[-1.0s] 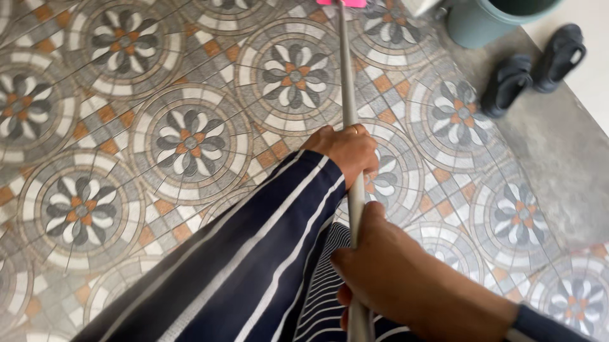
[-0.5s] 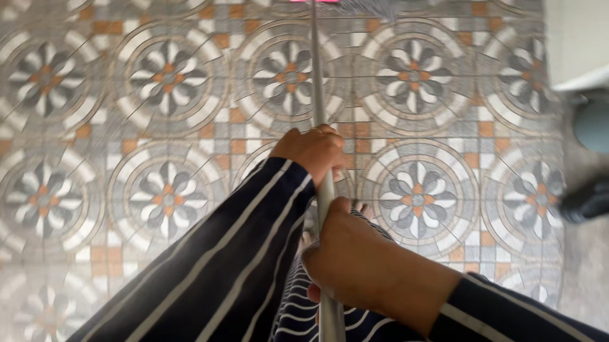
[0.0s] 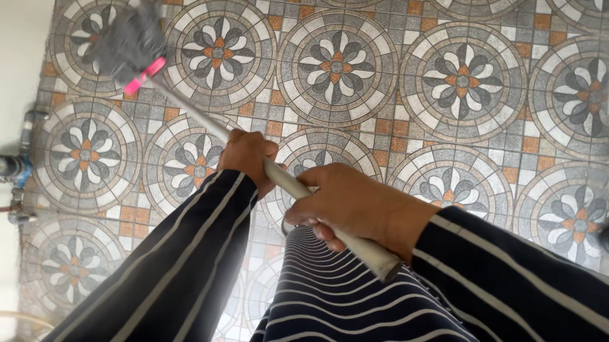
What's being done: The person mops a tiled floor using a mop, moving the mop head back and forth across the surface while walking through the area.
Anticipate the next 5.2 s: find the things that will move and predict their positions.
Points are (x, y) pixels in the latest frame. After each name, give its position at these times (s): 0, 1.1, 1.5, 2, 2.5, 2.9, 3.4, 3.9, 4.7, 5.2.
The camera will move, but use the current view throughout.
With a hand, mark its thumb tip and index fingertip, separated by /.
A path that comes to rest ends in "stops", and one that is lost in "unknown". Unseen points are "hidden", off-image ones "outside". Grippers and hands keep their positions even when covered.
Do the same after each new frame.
grey string mop with pink clamp: (217, 130) (303, 90) (283, 79) (227, 104) (231, 81) (277, 73) (324, 98) (296, 122) (539, 218) (407, 295)
left hand: (281, 173)/(267, 170) (305, 160)/(312, 154) (302, 147)/(294, 139) (275, 167)/(266, 159) (283, 144)/(273, 131) (312, 144)/(309, 131) (419, 166)/(428, 138) (402, 221)/(435, 226) (482, 223)/(498, 204) outside
right hand: (282, 220)/(290, 211) (248, 206)/(292, 181) (248, 195)/(284, 163) (266, 218)/(278, 167) (298, 195)/(315, 180) (340, 241)/(354, 203) (320, 153)/(339, 140) (362, 128)/(363, 130) outside/(601, 244) outside

